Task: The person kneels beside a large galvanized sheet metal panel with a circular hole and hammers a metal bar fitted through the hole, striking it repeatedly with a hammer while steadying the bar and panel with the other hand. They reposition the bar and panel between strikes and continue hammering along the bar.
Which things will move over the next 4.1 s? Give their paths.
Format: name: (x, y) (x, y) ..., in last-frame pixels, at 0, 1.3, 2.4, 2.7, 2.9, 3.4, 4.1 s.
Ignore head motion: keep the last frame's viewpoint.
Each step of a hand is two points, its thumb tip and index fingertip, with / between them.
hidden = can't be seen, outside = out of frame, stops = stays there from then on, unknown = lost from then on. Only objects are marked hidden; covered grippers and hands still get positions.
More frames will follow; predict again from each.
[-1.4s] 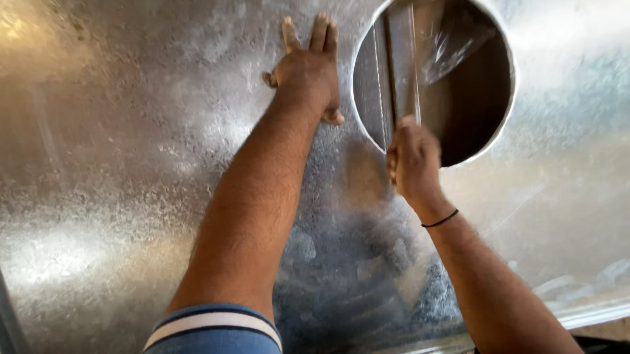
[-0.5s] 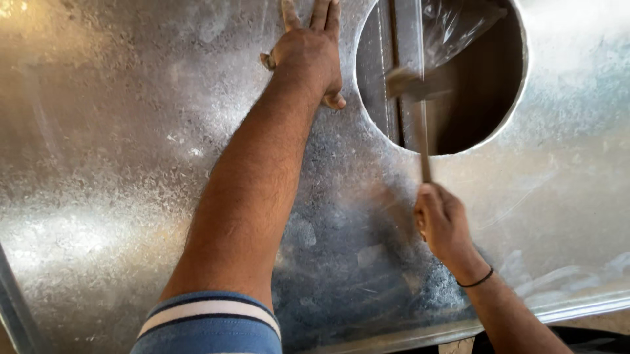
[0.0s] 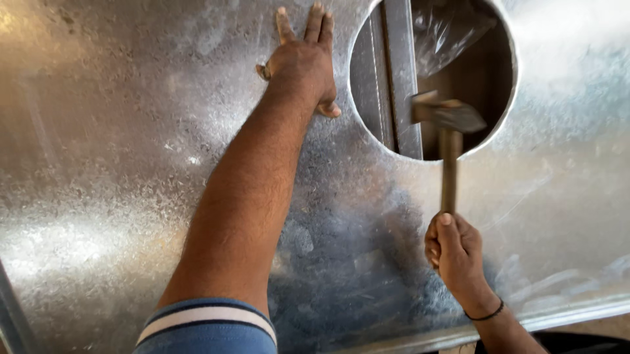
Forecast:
wooden-handled hammer: (449, 172) (376, 178) (322, 196) (322, 196) (322, 196) (310, 187) (502, 60)
galvanized sheet metal panel with circular hole: (335, 128) (335, 128) (337, 107) (320, 100) (328, 109) (310, 114) (310, 114)
left hand: (332, 113)/(326, 8) (329, 79)/(330, 49) (262, 151)/(245, 124) (258, 159)/(232, 134) (260, 158)/(233, 134) (252, 157)/(229, 136) (390, 88)/(349, 42)
right hand: (437, 216)/(432, 238) (381, 211)/(390, 207) (563, 281)/(540, 278) (481, 295)/(470, 302) (433, 301)/(436, 311) (305, 227)/(310, 193) (495, 137)/(468, 152)

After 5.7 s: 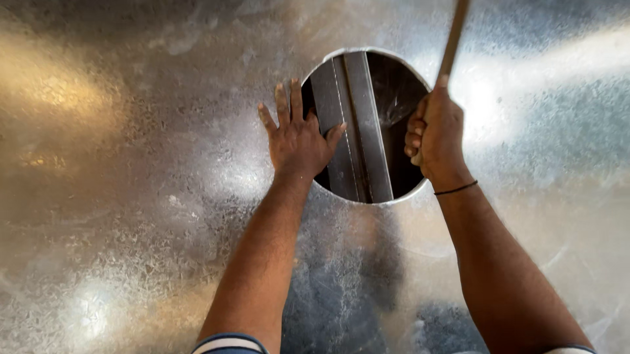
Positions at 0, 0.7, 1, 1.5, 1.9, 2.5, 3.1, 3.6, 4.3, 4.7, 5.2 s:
wooden-handled hammer: (450, 54) (430, 65) (435, 65) (389, 82) (369, 101) (440, 239) (425, 241) (399, 226) (386, 115) (388, 196) (382, 218)
left hand: (344, 122)/(307, 117) (342, 110)/(314, 125) (339, 102)/(317, 110) (335, 91)/(317, 68) (320, 75)/(308, 57) (345, 128)/(321, 99) (339, 121)/(317, 97) (299, 101)/(277, 83) (296, 98)/(282, 65) (279, 115)/(280, 62) (277, 139)/(270, 94)
right hand: (437, 81)/(420, 116) (428, 86)/(411, 119) (429, 84)/(414, 120) (391, 114)/(390, 139) (388, 148)/(388, 174) (443, 275)/(439, 302) (432, 279)/(429, 301) (415, 260)/(409, 284) (376, 173)/(377, 186) (363, 245)/(373, 253) (372, 261)/(376, 270)

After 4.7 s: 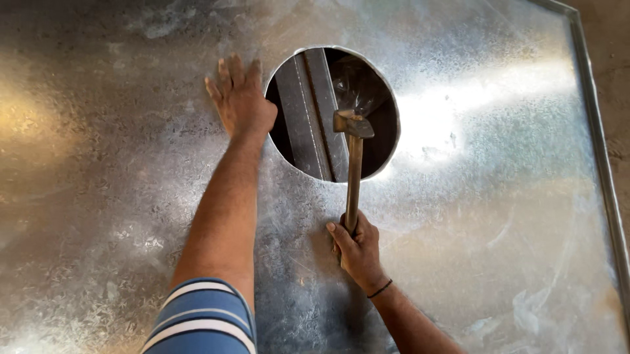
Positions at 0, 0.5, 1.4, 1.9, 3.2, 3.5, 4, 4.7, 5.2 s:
wooden-handled hammer: (353, 182) (349, 201) (349, 87) (326, 102) (355, 239) (357, 222) (377, 234) (492, 229) (401, 227)
galvanized sheet metal panel with circular hole: (222, 133) (222, 133) (222, 133) (222, 133) (222, 133) (222, 133) (246, 131) stops
left hand: (254, 104)/(256, 56) (251, 126)/(245, 83) (262, 127)/(256, 84) (259, 132)/(256, 86) (281, 115)/(271, 88) (324, 193)/(298, 175) (315, 191)/(290, 186) (314, 190)/(290, 188) (311, 192)/(286, 190)
right hand: (330, 223)/(339, 231) (338, 238)/(341, 248) (349, 118)/(347, 143) (339, 114)/(341, 140) (342, 275)/(350, 284) (340, 257)/(344, 263) (371, 261)/(375, 275) (448, 251)/(427, 268) (412, 244)/(410, 272)

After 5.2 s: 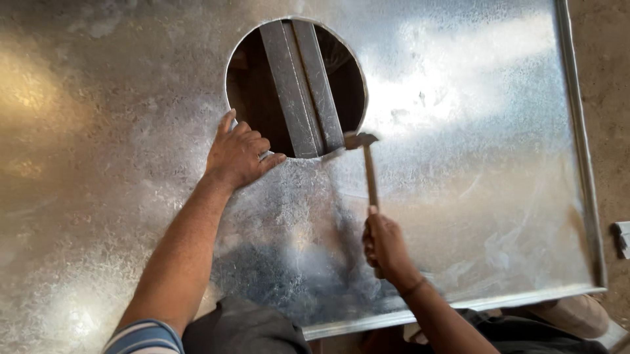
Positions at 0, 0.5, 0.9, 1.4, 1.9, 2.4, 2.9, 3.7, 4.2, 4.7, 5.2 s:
wooden-handled hammer: (372, 192) (431, 162) (457, 170) (386, 176) (444, 145) (385, 177) (389, 174) (398, 156) (456, 133) (402, 129) (494, 70)
galvanized sheet metal panel with circular hole: (205, 98) (216, 99) (222, 93) (218, 96) (225, 95) (221, 94) (214, 94) (232, 92) (242, 90) (236, 97) (246, 100)
left hand: (284, 160)/(261, 159) (284, 161)/(259, 161) (281, 162)/(257, 163) (280, 162)/(254, 164) (278, 167)/(254, 167) (276, 164)/(249, 169) (326, 162)/(294, 180) (322, 161)/(288, 182) stops
right hand: (382, 207)/(379, 233) (405, 202)/(391, 226) (416, 194)/(403, 219) (396, 193)/(395, 217) (421, 183)/(407, 208) (398, 188)/(396, 214) (397, 185)/(396, 209) (403, 179)/(398, 202) (435, 161)/(419, 181) (410, 148)/(409, 173) (446, 112)/(427, 137)

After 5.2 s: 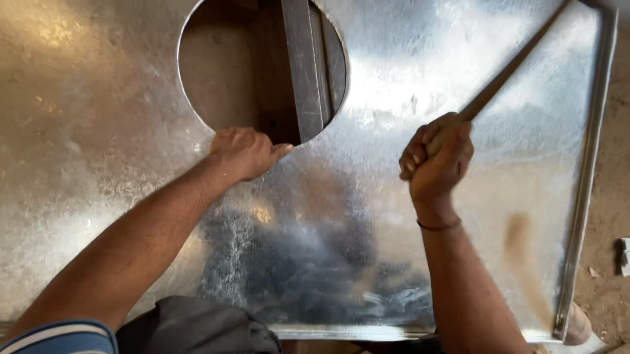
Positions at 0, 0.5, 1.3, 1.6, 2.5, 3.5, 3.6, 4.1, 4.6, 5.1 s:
wooden-handled hammer: (502, 79) (377, 84) (399, 25) (416, 14) (403, 104) (383, 148) (421, 157) (394, 88) (388, 55) (382, 154)
right hand: (437, 118)/(411, 143) (397, 99)/(388, 129) (398, 62)/(388, 88) (402, 50)/(394, 80) (397, 127)/(394, 151) (382, 178)/(369, 205) (394, 187)/(378, 210) (390, 132)/(382, 149) (396, 76)/(386, 112) (391, 180)/(385, 203)

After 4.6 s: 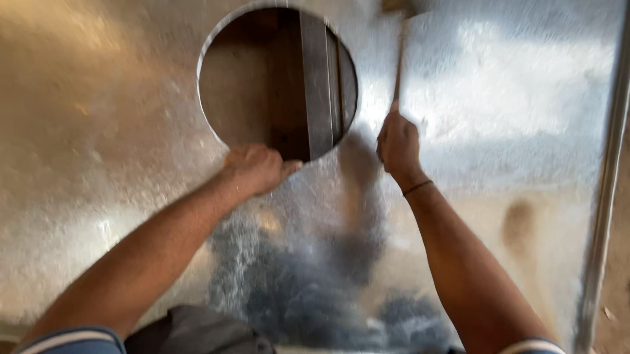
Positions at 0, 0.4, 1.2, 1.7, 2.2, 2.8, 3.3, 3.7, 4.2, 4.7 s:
wooden-handled hammer: (399, 79) (391, 171) (423, 149) (445, 134) (410, 128) (409, 121) (402, 123) (390, 122) stops
galvanized sheet metal panel with circular hole: (177, 81) (178, 83) (371, 47) stops
left hand: (301, 167)/(264, 183) (305, 168)/(267, 182) (137, 64)/(117, 68) (69, 228)/outside (186, 190)/(117, 182) (188, 174)/(126, 172) (190, 201)/(123, 174) (231, 249)/(183, 193) (237, 268)/(192, 194) (234, 252)/(190, 194)
right hand: (406, 98)/(396, 131) (401, 197)/(394, 219) unknown

